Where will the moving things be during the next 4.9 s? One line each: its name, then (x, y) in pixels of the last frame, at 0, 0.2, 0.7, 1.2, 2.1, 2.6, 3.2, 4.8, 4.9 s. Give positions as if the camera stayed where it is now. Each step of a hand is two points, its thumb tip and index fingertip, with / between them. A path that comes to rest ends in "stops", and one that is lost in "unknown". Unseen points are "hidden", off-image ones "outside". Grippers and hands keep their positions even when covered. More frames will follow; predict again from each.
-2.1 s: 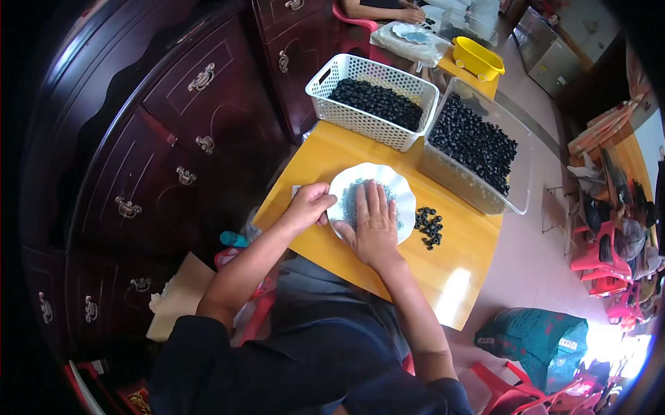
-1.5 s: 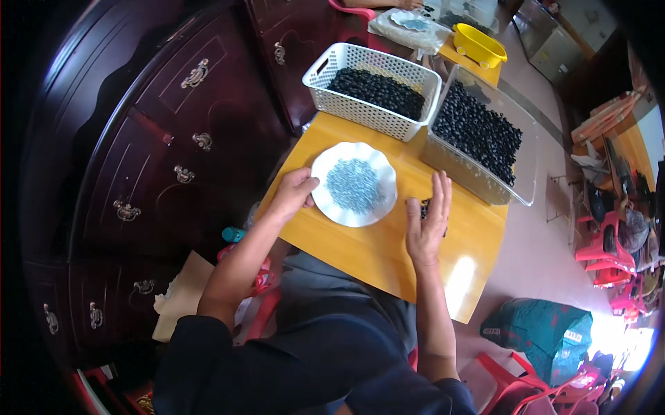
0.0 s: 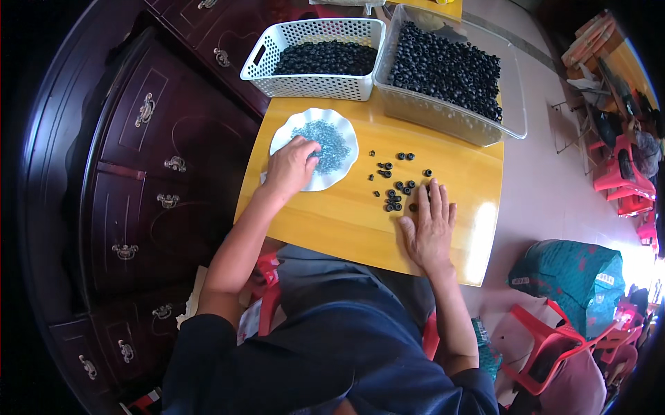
left hand: (317, 159)/(316, 151) (314, 158)/(314, 152) (311, 157)/(311, 152) (367, 179)/(371, 173) (385, 178)/(388, 173) (386, 182)/(390, 176) (398, 251)/(419, 241) (386, 238)/(403, 208) (386, 238)/(403, 208)
right hand: (403, 218)/(422, 188) (394, 217)/(413, 185) (374, 240)/(386, 207) (426, 233)/(434, 213) (433, 227)/(429, 218) (417, 235)/(410, 227) (409, 244)/(398, 239) (397, 242)/(393, 236) (398, 242)/(395, 235)

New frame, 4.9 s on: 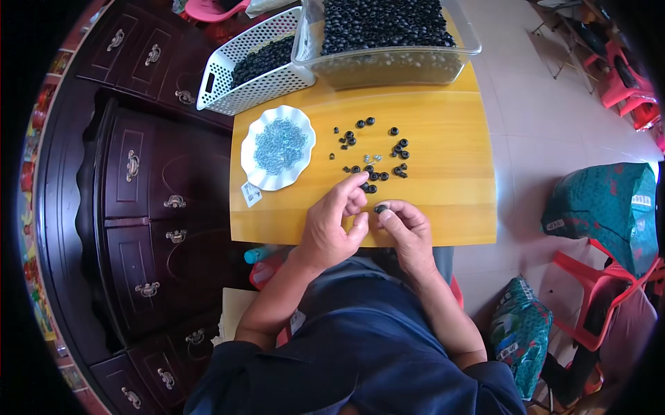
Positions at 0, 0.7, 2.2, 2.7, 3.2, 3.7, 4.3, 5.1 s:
round black plastic cap: (380, 209) (378, 214) (390, 206) (388, 205) (386, 204) (382, 216) (370, 237) (375, 216)
left hand: (363, 214)/(364, 176) (364, 217)/(369, 181) (369, 170)/(372, 162) (370, 166)/(368, 164) (375, 209)/(374, 203) (371, 219)/(371, 215) (357, 227)/(359, 213) (343, 188)/(342, 181)
right hand: (381, 215)/(377, 209) (379, 220)/(374, 213) (392, 211)/(386, 206) (392, 209)/(385, 206) (390, 208)/(382, 204) (386, 216)/(375, 213) (378, 233)/(364, 234) (385, 213)/(370, 215)

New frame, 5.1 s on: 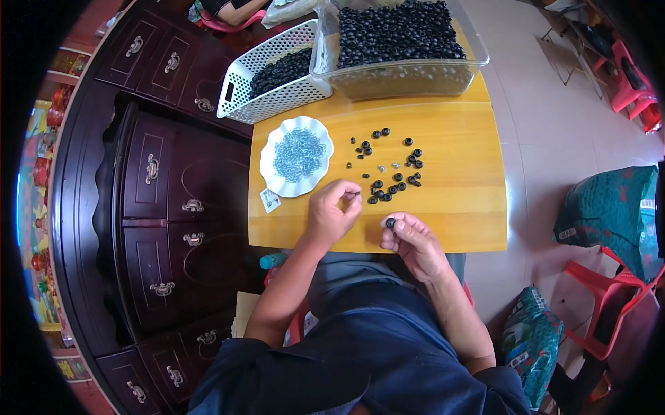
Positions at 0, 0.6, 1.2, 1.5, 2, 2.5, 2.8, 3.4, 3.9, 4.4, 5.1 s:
round black plastic cap: (390, 223) (389, 223) (387, 229) (383, 244) (385, 243) (364, 202) hidden hidden hidden hidden hidden
small black plastic plunger: (356, 194) (381, 225) hidden hidden hidden hidden hidden hidden hidden hidden hidden
small metal spring: (381, 169) (381, 169) (381, 169) (381, 169) (381, 169) (381, 169) (381, 169) (381, 169) (373, 207) (363, 248) (355, 280)
left hand: (360, 195)/(359, 189) (376, 228)/(376, 222) (379, 233)/(377, 224) (384, 256)/(389, 236) (385, 253)/(386, 241) (361, 211)/(366, 201) (270, 98)/(267, 86) (377, 172)/(381, 165) (378, 176)/(377, 171) (363, 251)/(362, 245) (352, 286)/(350, 285)
right hand: (400, 220)/(385, 222) (399, 221)/(387, 222) (396, 228)/(384, 227) (390, 243)/(378, 246) (390, 241)/(385, 248) (388, 235)/(378, 238) (384, 235)/(374, 235) (385, 233)/(374, 232) (387, 230)/(375, 231) (374, 236)/(368, 248) (363, 270)/(361, 278)

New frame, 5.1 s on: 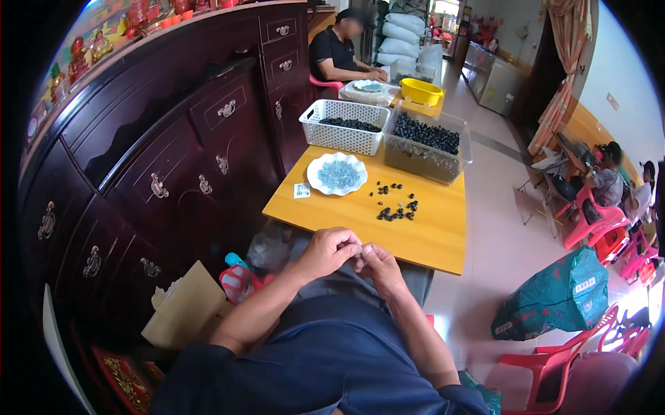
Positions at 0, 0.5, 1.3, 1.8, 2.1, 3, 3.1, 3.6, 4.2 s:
right hand: (368, 246)/(359, 258) (370, 248)/(362, 260) (366, 248)/(362, 259) (365, 254)/(365, 252) (374, 246)/(374, 248) (402, 235)/(400, 236) (388, 245)/(382, 248) (371, 259)/(366, 261) (371, 262)/(372, 260)

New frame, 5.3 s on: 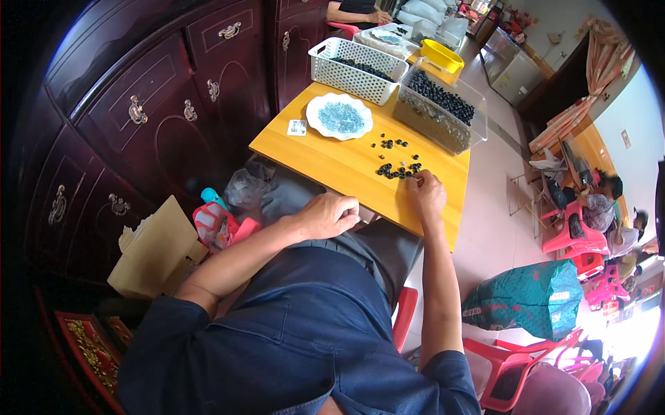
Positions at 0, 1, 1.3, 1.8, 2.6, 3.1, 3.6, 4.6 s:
round black plastic cap: hidden hidden hidden hidden (409, 174) (450, 194) (429, 194) (390, 195)
small metal spring: hidden hidden (370, 207) (367, 212) (364, 212) (374, 208) (384, 200) (389, 188)
left hand: (357, 219)/(350, 216) (354, 210)/(350, 207) (365, 208)/(359, 206) (362, 210)/(360, 207) (361, 210)/(356, 212) (371, 208)/(368, 207) (382, 201)/(379, 201) (386, 191)/(385, 185)
right hand: (414, 180)/(417, 181) (382, 196)/(384, 193) (376, 213)/(377, 207) (369, 215)/(373, 208) (413, 174)/(408, 173) (457, 195)/(448, 187) (439, 192)/(425, 192) (394, 195)/(389, 191)

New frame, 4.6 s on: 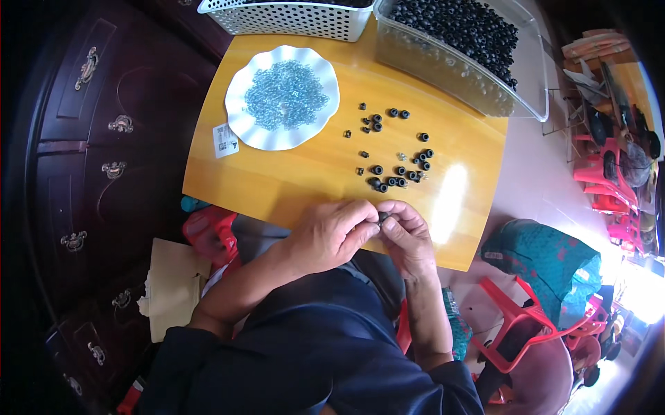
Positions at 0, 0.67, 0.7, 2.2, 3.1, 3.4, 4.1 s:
small black plastic plunger: (359, 171) (359, 171) (359, 171) (359, 171) (358, 175) (375, 212) (379, 226)
left hand: (373, 227)/(370, 219) (361, 224)/(359, 221) (360, 225)/(358, 221) (374, 221)/(373, 216) (352, 180)/(352, 174) (371, 215)/(369, 206) (374, 231)/(376, 219)
right hand: (388, 220)/(382, 204) (374, 226)/(375, 212) (373, 227)/(374, 213) (393, 225)/(384, 214) (395, 218)/(384, 207) (396, 218)/(385, 210) (385, 226)/(380, 218)

